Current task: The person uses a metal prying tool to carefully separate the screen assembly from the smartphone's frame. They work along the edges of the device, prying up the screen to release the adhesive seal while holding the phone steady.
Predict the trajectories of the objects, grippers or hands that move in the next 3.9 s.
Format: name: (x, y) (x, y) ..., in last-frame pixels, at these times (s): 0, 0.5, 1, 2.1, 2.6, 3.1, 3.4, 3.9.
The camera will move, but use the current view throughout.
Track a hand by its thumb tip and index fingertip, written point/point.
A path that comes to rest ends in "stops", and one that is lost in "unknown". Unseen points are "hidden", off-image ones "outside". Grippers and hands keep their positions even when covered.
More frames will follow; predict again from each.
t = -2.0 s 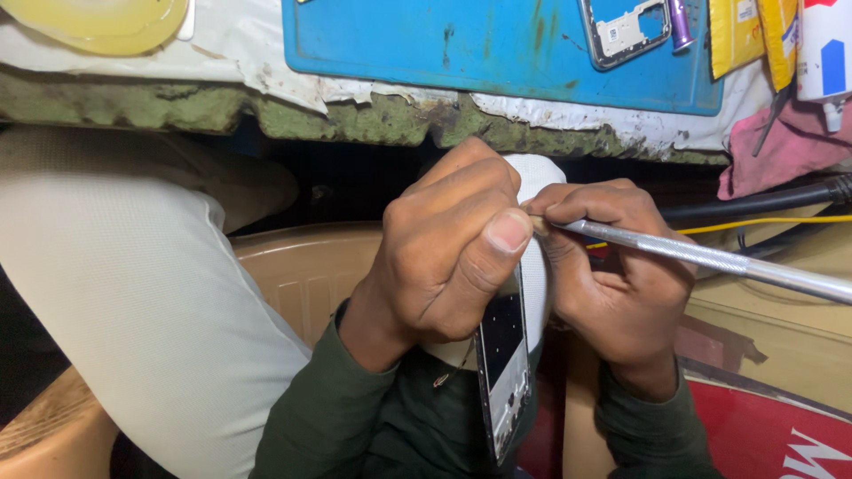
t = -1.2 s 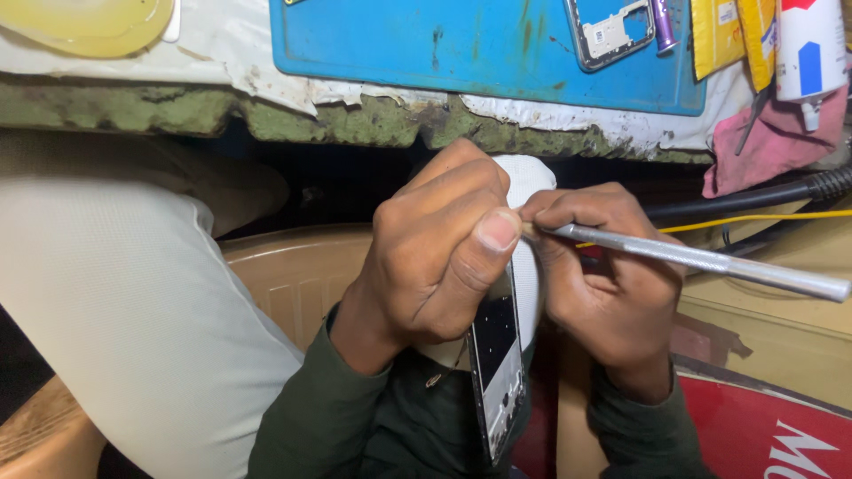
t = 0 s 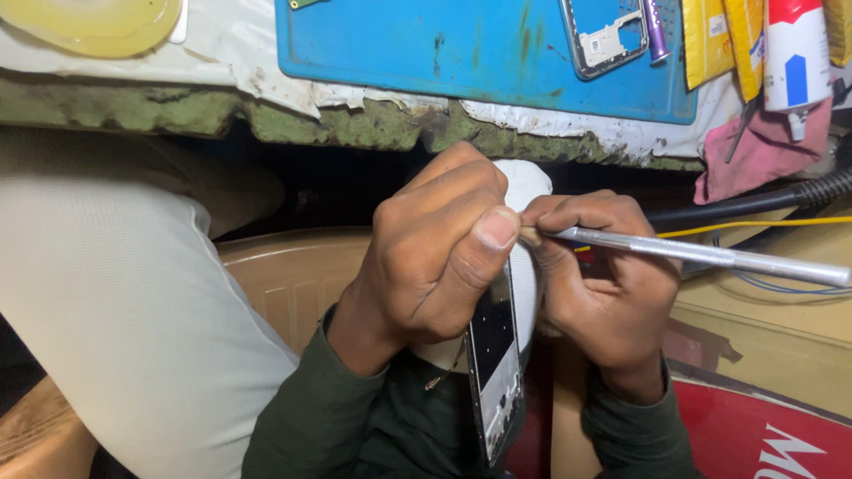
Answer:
black and silver smartphone frame: (494, 338) (493, 335) (493, 336) (500, 335) (495, 334) (481, 321) (479, 316) (490, 335)
silver metal prying tool: (692, 253) (688, 249) (685, 232) (660, 252) (674, 245) (665, 276) (684, 275) (691, 269)
left hand: (506, 214)/(495, 237) (511, 214)/(493, 237) (507, 214)/(515, 221) (510, 212)/(494, 233) (507, 207)/(500, 224) (460, 208)/(456, 243) (465, 217)/(464, 244) (518, 225)/(505, 242)
right hand: (525, 230)/(550, 222) (530, 225)/(549, 221) (536, 209)/(546, 203) (532, 211)/(545, 201) (528, 207)/(544, 202) (531, 214)/(561, 216) (526, 222)/(558, 227) (539, 224)/(569, 223)

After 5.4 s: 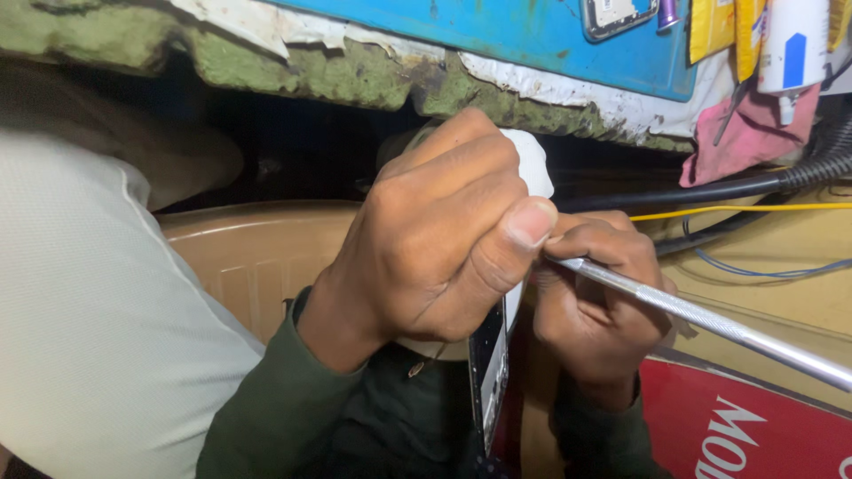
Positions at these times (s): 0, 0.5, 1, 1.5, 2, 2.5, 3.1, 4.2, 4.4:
silver metal prying tool: (699, 317) (691, 339) (662, 372) (644, 360) (650, 306) (638, 343) (632, 382) (658, 319) (646, 341)
right hand: (535, 239)/(564, 244) (536, 233)/(563, 233) (536, 261)/(551, 263) (533, 251)/(547, 249) (523, 214)/(546, 210) (522, 232)/(541, 232) (523, 267)/(540, 271) (520, 215)/(543, 216) (514, 240)/(535, 237)

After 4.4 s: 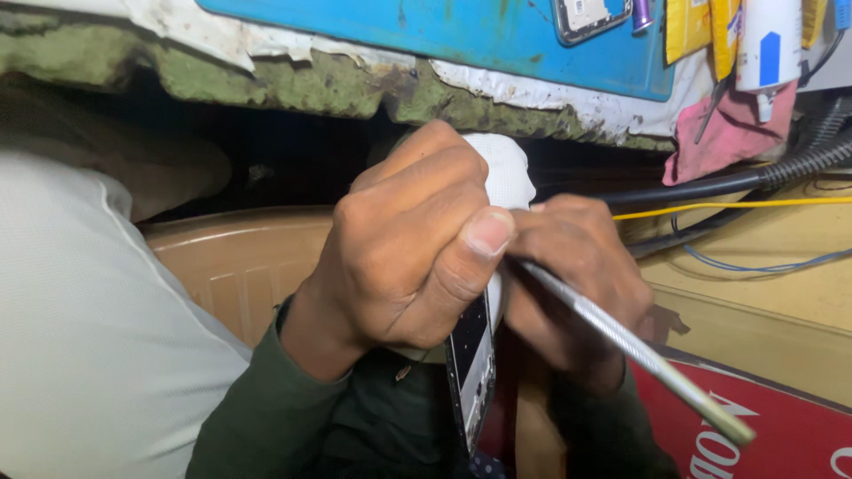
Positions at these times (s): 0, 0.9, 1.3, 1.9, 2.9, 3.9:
black and silver smartphone frame: (470, 333) (477, 339) (485, 340) (487, 341) (477, 274) (481, 310)
silver metal prying tool: (626, 341) (589, 430) (611, 408) (596, 439) (641, 388) (610, 446)
left hand: (500, 217)/(479, 236) (511, 233)/(481, 246) (511, 242)/(477, 260) (515, 247)/(485, 258) (445, 209)/(405, 274) (477, 259)/(415, 278)
right hand: (495, 242)/(514, 239) (507, 334)/(514, 344) (503, 301)/(521, 313) (489, 337)/(508, 354) (520, 377)/(554, 361) (486, 386)/(505, 367)

